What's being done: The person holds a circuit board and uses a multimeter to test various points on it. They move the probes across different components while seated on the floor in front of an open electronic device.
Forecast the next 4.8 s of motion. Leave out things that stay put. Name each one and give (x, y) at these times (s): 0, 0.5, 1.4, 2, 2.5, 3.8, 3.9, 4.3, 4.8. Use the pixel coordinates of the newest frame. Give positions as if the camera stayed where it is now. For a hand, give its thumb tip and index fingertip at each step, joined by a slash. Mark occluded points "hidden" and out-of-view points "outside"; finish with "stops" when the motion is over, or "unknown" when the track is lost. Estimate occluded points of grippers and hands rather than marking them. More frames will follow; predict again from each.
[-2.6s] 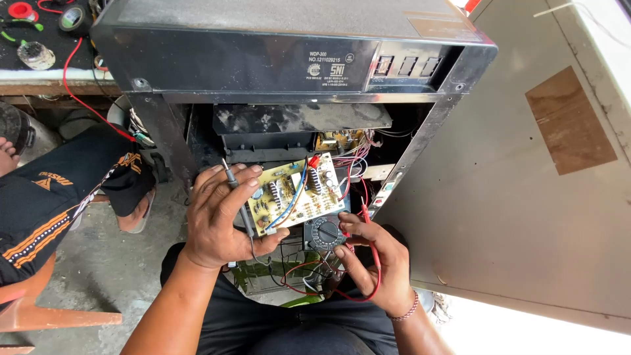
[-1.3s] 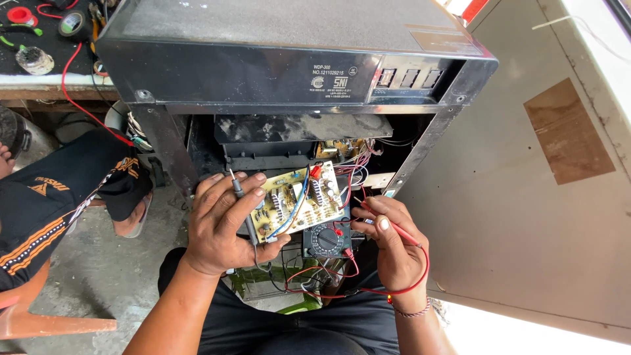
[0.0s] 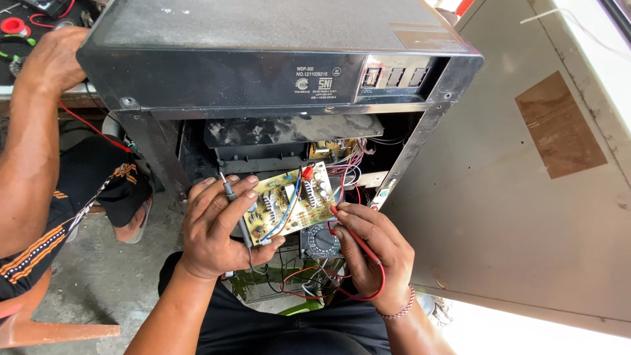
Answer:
red multimeter probe: (353, 232) (350, 233) (349, 231) (358, 228) (382, 217) (353, 182) (349, 179) (339, 177) (340, 177)
right hand: (340, 231)/(339, 220) (336, 228)/(335, 219) (332, 225)/(332, 216) (343, 222)/(337, 215) (436, 237)/(380, 200) (333, 207)/(344, 186) (329, 206)/(340, 183) (317, 214)/(329, 179) (316, 214)/(332, 176)

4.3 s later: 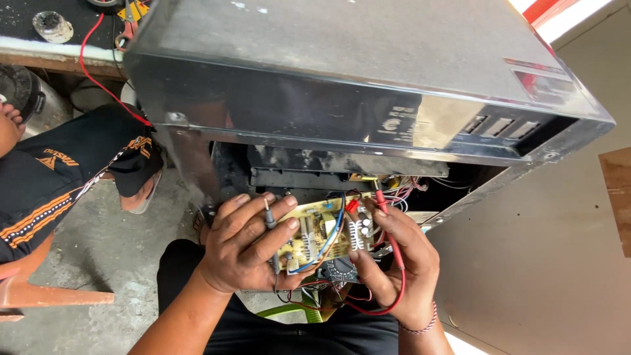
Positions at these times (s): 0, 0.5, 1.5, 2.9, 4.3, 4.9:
yellow circuit board: (326, 232) (322, 236) (325, 234) (323, 245) (363, 243) (364, 257)
red multimeter probe: (385, 216) (388, 217) (380, 209) (386, 221) (391, 231) (392, 232)
dark gray multimeter probe: (272, 232) (275, 229) (277, 229) (272, 235) (340, 231) (342, 219)
small red wire connector: (352, 206) (350, 204) (346, 206) (349, 215) (361, 221) hidden
left hand: (308, 276)/(293, 225) (311, 278)/(294, 223) (310, 281)/(295, 224) (329, 296)/(296, 223) (331, 249)/(345, 222) (332, 235)/(348, 209)
right hand: (354, 251)/(375, 217) (354, 253)/(378, 213) (342, 244)/(364, 206) (341, 247)/(368, 215) (348, 257)/(374, 216) (340, 283)/(374, 224)

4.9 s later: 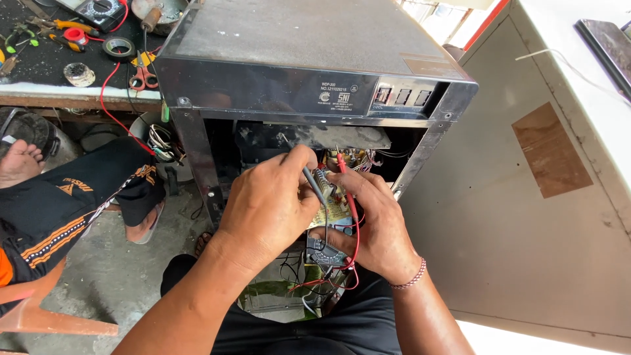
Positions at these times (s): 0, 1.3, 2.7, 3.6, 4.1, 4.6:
yellow circuit board: (328, 205) (327, 197) (313, 197) stops
red multimeter probe: (347, 183) (353, 177) (352, 179) (359, 195) (286, 225) (285, 226)
dark gray multimeter probe: (309, 177) (312, 169) (293, 167) (256, 237) (262, 244) (263, 240)
left hand: (303, 191)/(312, 169) (306, 173)/(317, 158) (301, 167)/(296, 151) (274, 233)/(283, 208) stops
right hand: (313, 231)/(331, 177) (318, 225)/(332, 166) (320, 224)/(333, 171) (318, 238)/(340, 200) (282, 238)/(286, 236) (282, 231)/(277, 232)

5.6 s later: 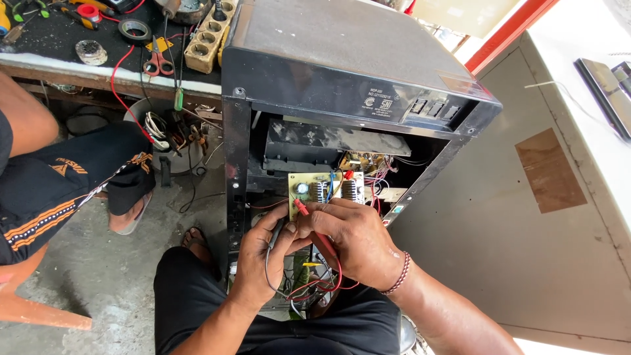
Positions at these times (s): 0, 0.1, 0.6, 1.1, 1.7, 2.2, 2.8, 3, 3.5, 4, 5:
yellow circuit board: (325, 195) (325, 195) (327, 202) (332, 203) (331, 210) (332, 212) (340, 217) stops
red multimeter probe: (315, 227) (316, 226) (369, 223) (373, 220) (395, 247) (365, 266) (374, 269) (378, 274) (368, 278) (364, 275) (358, 277)
dark gray multimeter probe: (276, 234) (277, 234) (280, 239) (280, 238) (277, 244) (284, 251) (295, 259) (294, 256) (307, 258) (309, 260) (303, 254)
white connector with blue and brown wires: hidden hidden (323, 224) (320, 224) (312, 238) (322, 247) (335, 255) (340, 261) (334, 261) stops
left hand: (293, 225)/(300, 201) (295, 227)/(303, 203) (304, 235)/(314, 211) (304, 235)/(306, 210) (300, 241)/(301, 218) (313, 249)/(305, 225) (324, 260)/(315, 234) (319, 253)/(319, 238) (324, 247)/(330, 252) (326, 248)/(337, 247) (323, 244)/(327, 243)
right hand: (307, 228)/(303, 236) (304, 233)/(299, 231) (332, 249)/(354, 231) (336, 234)/(359, 223) (407, 260)/(377, 248) (330, 260)/(338, 243) (336, 258)/(338, 254) (340, 262)/(342, 258) (328, 265)/(339, 256) (328, 262)/(340, 263) (326, 259)/(340, 264)

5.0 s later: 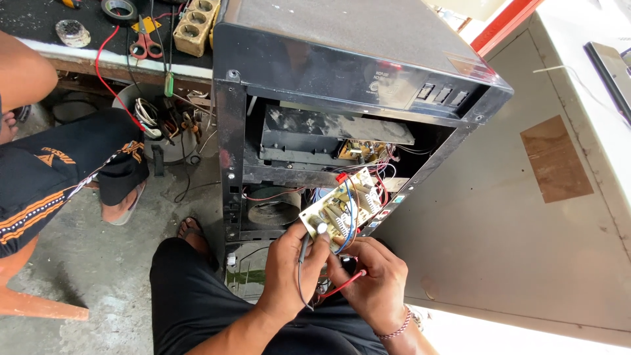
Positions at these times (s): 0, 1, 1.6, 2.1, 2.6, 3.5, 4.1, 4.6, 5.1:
yellow circuit board: (341, 209) (338, 211) (337, 214) (336, 214) (335, 223) (351, 232) (359, 243) stops
red multimeter probe: (361, 271) (394, 271) (390, 275) (399, 273) (433, 250) (359, 275) (405, 277) stops
dark gray multimeter probe: (304, 248) (298, 245) (297, 248) (295, 248) (297, 260) (315, 280) (326, 286) (318, 292) (318, 273)
white connector with blue and brown wires: (336, 253) (356, 250) (347, 251) (356, 251) (391, 216) (328, 215) stops
left hand: (324, 237)/(328, 236) (325, 234)/(329, 220) (324, 237)/(330, 218) (321, 235)/(328, 218) (327, 257)/(329, 235) (342, 282)/(325, 249) (357, 288)/(356, 268) (348, 294)/(344, 269) (349, 277)/(345, 248)
right hand: (328, 252)/(342, 258) (350, 263)/(358, 245) (344, 264)/(358, 252) (361, 262)/(368, 251) (402, 225)/(397, 214) (327, 263)/(326, 230) (385, 262)/(365, 266) (377, 269)/(364, 253) (374, 267)/(360, 253)

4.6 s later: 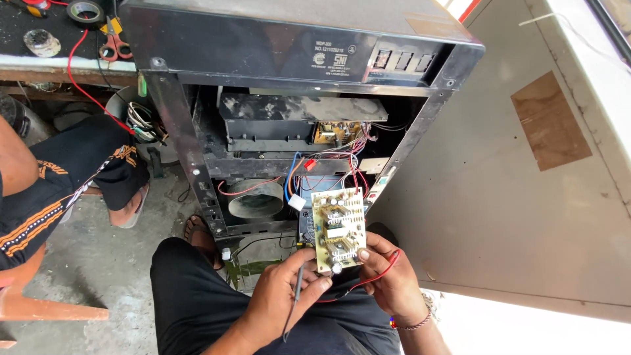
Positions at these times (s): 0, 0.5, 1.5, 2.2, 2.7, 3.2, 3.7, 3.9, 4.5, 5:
red multimeter probe: (392, 258) (391, 256) (386, 261) (378, 260) (378, 259) (381, 261) (382, 262) (386, 262) (407, 251) (355, 247)
dark gray multimeter probe: (299, 282) (295, 264) (296, 259) (298, 261) (298, 261) (300, 260) (295, 228) (299, 226) (300, 236) (304, 238)
left hand: (329, 282)/(326, 257) (327, 266)/(324, 235) (325, 257)/(324, 233) (334, 262)/(321, 237) (335, 262)/(318, 237) (336, 261)/(324, 235) (317, 225)/(310, 196) (319, 221)/(318, 199) (320, 224)/(323, 200) (324, 227)/(324, 203)
right hand: (361, 254)/(350, 239) (357, 253)/(345, 239) (354, 254)/(342, 235) (349, 252)/(339, 232) (349, 252)/(340, 233) (353, 251)/(344, 235) (354, 254)/(346, 237) (358, 255)/(348, 236) (415, 253)/(400, 241) (350, 251)/(348, 235)

